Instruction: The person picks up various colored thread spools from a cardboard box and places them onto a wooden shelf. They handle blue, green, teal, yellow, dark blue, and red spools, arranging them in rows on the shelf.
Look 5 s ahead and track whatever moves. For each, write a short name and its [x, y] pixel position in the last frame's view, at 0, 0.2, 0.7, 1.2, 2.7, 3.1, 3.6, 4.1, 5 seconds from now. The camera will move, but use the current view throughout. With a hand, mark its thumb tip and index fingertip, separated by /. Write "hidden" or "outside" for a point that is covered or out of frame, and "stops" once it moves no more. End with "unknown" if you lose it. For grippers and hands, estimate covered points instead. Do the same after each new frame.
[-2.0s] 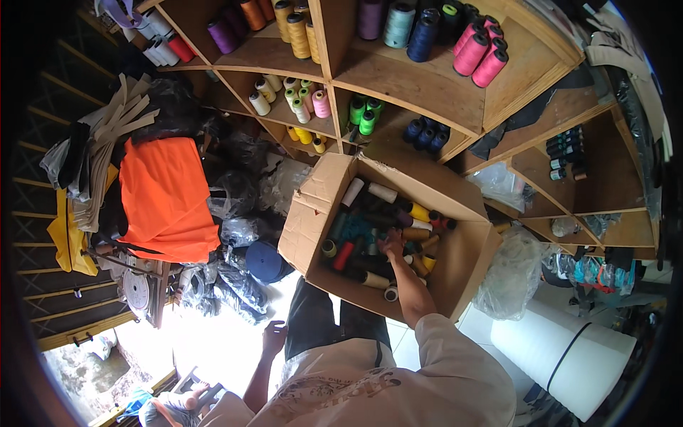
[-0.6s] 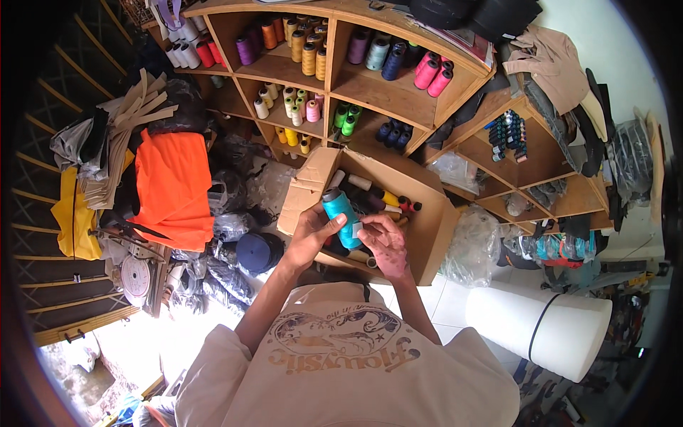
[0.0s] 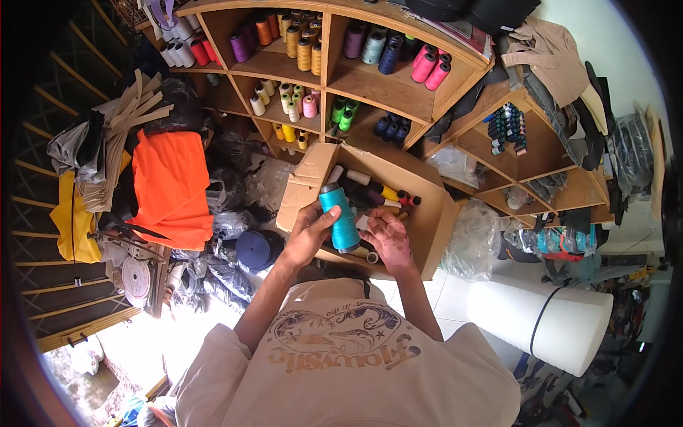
teal thread spool: [339, 219] [337, 218] [332, 216] [332, 222] [352, 219] [371, 185] [368, 194] [406, 178] [356, 218]
small whitish wrapper scrap: [363, 222] [364, 220] [375, 228] [358, 237] hidden hidden hidden hidden hidden
left hand: [338, 209]/[346, 202] [331, 205]/[343, 199] [324, 203]/[340, 200] [325, 210]/[337, 202] [349, 208]/[347, 204] [344, 236]/[348, 233] [367, 203]/[361, 178] [328, 203]/[334, 219] [344, 218]/[345, 231]
right hand: [372, 221]/[370, 220] [372, 219]/[372, 218] [377, 225]/[377, 224] [361, 239]/[364, 232] [355, 232]/[362, 211] [376, 205]/[388, 181] [387, 202]/[380, 195] [433, 177]/[408, 191] [380, 218]/[370, 219]

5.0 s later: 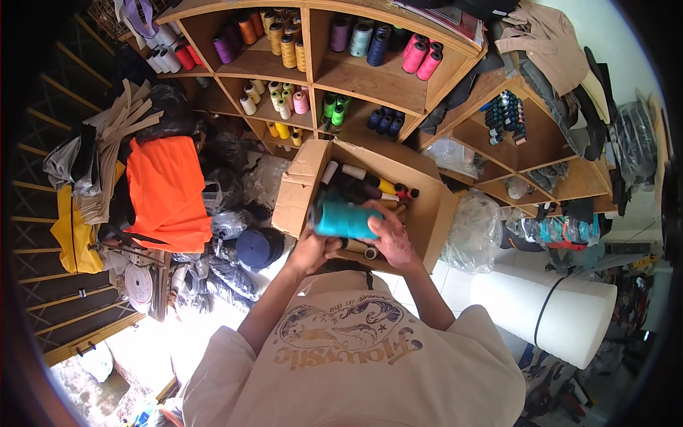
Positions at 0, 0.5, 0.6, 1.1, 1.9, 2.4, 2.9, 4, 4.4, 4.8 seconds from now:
teal thread spool: [346, 219] [354, 195] [354, 199] [356, 219] [353, 188] [336, 200] [344, 203] [344, 220] [360, 252] [333, 228]
left hand: [334, 218]/[337, 231] [349, 218]/[348, 223] [348, 218]/[350, 228] [343, 223]/[342, 223] [328, 204]/[331, 213] [339, 193]/[331, 182] [367, 197]/[351, 186] [372, 216]/[359, 210] [387, 269]/[374, 254] [353, 218]/[344, 219]
right hand: [370, 218]/[361, 219] [362, 211]/[372, 199] [373, 210]/[368, 205] [356, 235]/[364, 212] [364, 205]/[368, 192] [342, 224]/[365, 197] [362, 221]/[355, 207] [368, 230]/[348, 234] [379, 248]/[355, 276] [345, 256]/[348, 227]

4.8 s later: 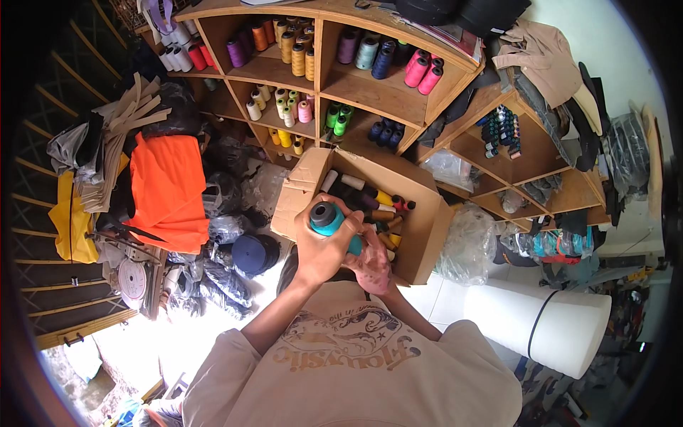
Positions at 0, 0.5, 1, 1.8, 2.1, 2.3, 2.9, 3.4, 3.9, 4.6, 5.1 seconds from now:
teal thread spool: [335, 227] [315, 246] [296, 271] [284, 269] [283, 275] [294, 270] [298, 251] [304, 235] [304, 237] [285, 232] [262, 217]
teal thread spool: hidden hidden hidden hidden hidden hidden hidden hidden [384, 232] [346, 227] [312, 236]
left hand: [355, 217]/[346, 217] [336, 239]/[327, 236] [318, 280]/[301, 270] [294, 271]/[286, 246] [298, 274]/[295, 265] [295, 273]/[302, 259] [296, 251]/[308, 251] [301, 234]/[315, 237] [302, 235]/[316, 239] [299, 235]/[304, 232] [288, 224]/[286, 217]
right hand: [345, 255]/[349, 228] [351, 258]/[336, 249] [329, 268]/[289, 276] [310, 279]/[295, 273] [312, 271]/[281, 293] [316, 266]/[292, 298] [380, 232]/[380, 233] [378, 231]/[382, 227] [372, 234]/[384, 234] [364, 248]/[364, 235] [327, 262]/[327, 239]

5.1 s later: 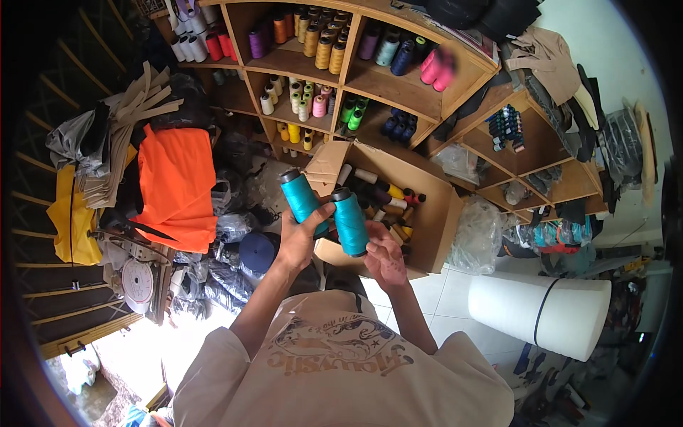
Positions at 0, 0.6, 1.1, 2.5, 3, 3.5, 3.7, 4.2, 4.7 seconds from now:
teal thread spool: [303, 202] [300, 222] [292, 228] [322, 233] [321, 223] [316, 221] [322, 231] [317, 237] [331, 242]
teal thread spool: [350, 222] [348, 223] [354, 219] [361, 225] [358, 228] [368, 226] [362, 232] [350, 241] [357, 246]
left hand: [333, 208]/[327, 201] [332, 228]/[323, 224] [327, 238]/[312, 230] [353, 243]/[341, 236] [355, 243]/[344, 224] [327, 220]/[329, 214] [322, 224]/[334, 219] [349, 258]/[340, 234] [355, 271]/[340, 235]
right hand: [367, 246]/[363, 225] [354, 247]/[362, 224] [357, 240]/[369, 222] [375, 236]/[365, 222] [377, 235]/[362, 225] [384, 235]/[364, 227] [378, 242]/[358, 224] [359, 255]/[360, 236] [358, 256]/[359, 224]

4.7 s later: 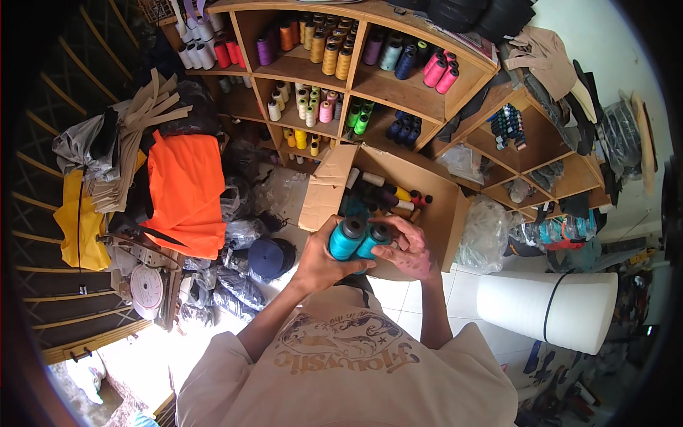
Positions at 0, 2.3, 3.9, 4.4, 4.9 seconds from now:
teal thread spool: [346, 239] [354, 199] [376, 121] stops
left hand: [371, 266]/[355, 232] [361, 221]/[355, 212] [315, 244]/[310, 241] [322, 248]/[323, 247] [263, 303]/[263, 305]
right hand: [373, 251]/[373, 221] [406, 109]/[402, 106] [370, 123]/[382, 116] [379, 173]/[380, 172] [386, 259]/[385, 260]

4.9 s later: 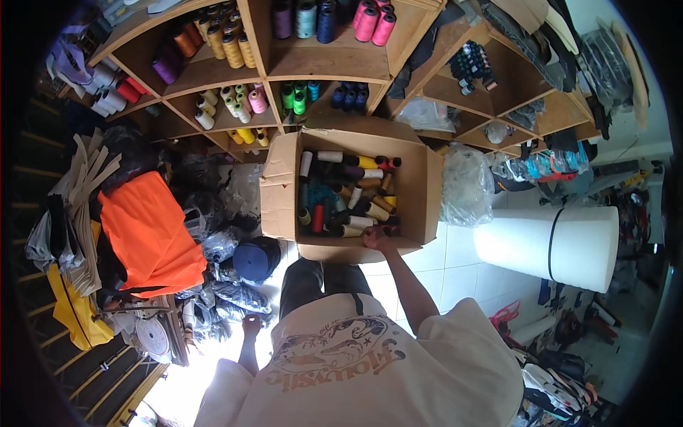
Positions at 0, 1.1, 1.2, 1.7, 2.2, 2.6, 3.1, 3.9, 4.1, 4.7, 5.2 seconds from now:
large yellow thread spool: [390, 202] [386, 206] [387, 206] [384, 188] [321, 232] [308, 251] [318, 251] [314, 239] [312, 253] [322, 246] [321, 229]
left hand: [257, 313]/[258, 313] [285, 314]/[284, 312] [286, 313]/[284, 310] [275, 283]/[273, 279] [275, 249]/[282, 233] [293, 269]/[277, 221] [296, 256]/[300, 273] [303, 248]/[311, 255] [296, 246]/[309, 251] [316, 228]/[303, 231] [304, 236]/[306, 243]
right hand: [364, 233]/[364, 235] [382, 208]/[383, 202] [385, 210]/[385, 205] [384, 196]/[393, 184] [359, 230]/[339, 225] [350, 241]/[325, 240] [363, 233]/[333, 236] [349, 240]/[339, 225] [355, 239]/[328, 235] [333, 245]/[340, 222] [348, 239]/[349, 215]

